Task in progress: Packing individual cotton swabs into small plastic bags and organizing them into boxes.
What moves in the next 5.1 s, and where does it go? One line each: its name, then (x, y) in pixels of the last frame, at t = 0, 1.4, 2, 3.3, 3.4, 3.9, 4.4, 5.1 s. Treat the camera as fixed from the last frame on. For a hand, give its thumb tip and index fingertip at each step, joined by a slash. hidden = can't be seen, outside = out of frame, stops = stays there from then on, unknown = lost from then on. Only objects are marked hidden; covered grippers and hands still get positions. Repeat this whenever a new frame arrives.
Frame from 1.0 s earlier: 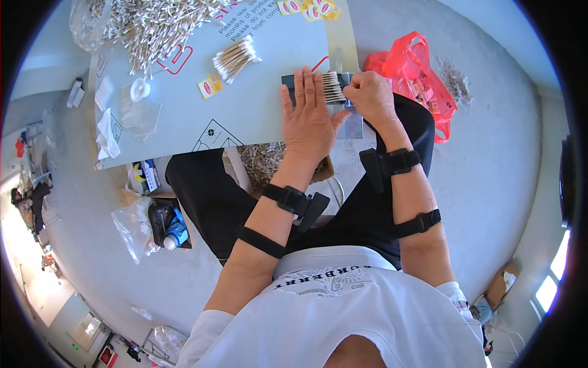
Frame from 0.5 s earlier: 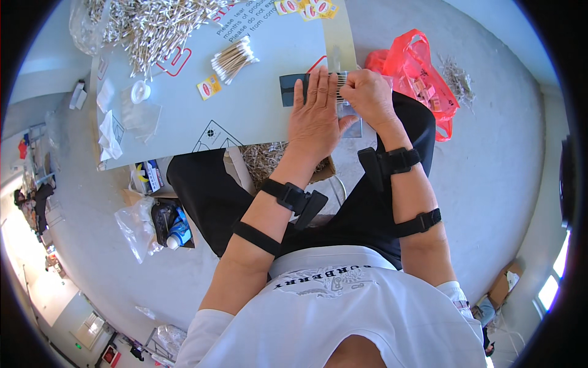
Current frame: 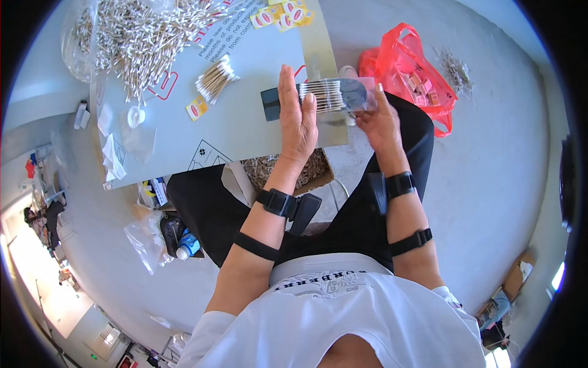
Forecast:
bunch of cotton swabs: (322, 95) (337, 96) (327, 96) stops
small yellow label card: (197, 109) (197, 109) (193, 110) (326, 114) (327, 119) (304, 103) (319, 99) (322, 97)
left hand: (312, 95)/(288, 68) (346, 122)/(334, 79) (189, 112)/(178, 113) (314, 110)/(322, 90) (315, 115)/(326, 93) (293, 99)/(295, 82) (307, 94)/(305, 79) (329, 114)/(297, 81)
right hand: (375, 86)/(366, 92) (346, 91)/(344, 92) (360, 86)/(353, 95) (341, 95)/(344, 98) (341, 95)/(341, 95) (338, 95)/(338, 91) (339, 95)/(338, 92) (349, 80)/(341, 88)

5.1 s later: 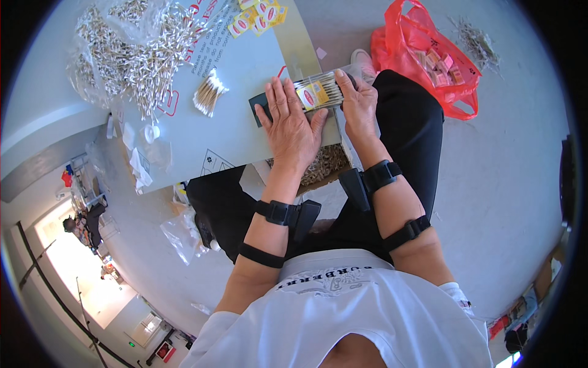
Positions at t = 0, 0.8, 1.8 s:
left hand: (324, 111)/(285, 82) (321, 125)/(286, 92) (329, 127)/(291, 95)
right hand: (340, 72)/(333, 80) (342, 83)/(342, 92) (348, 81)/(348, 93)

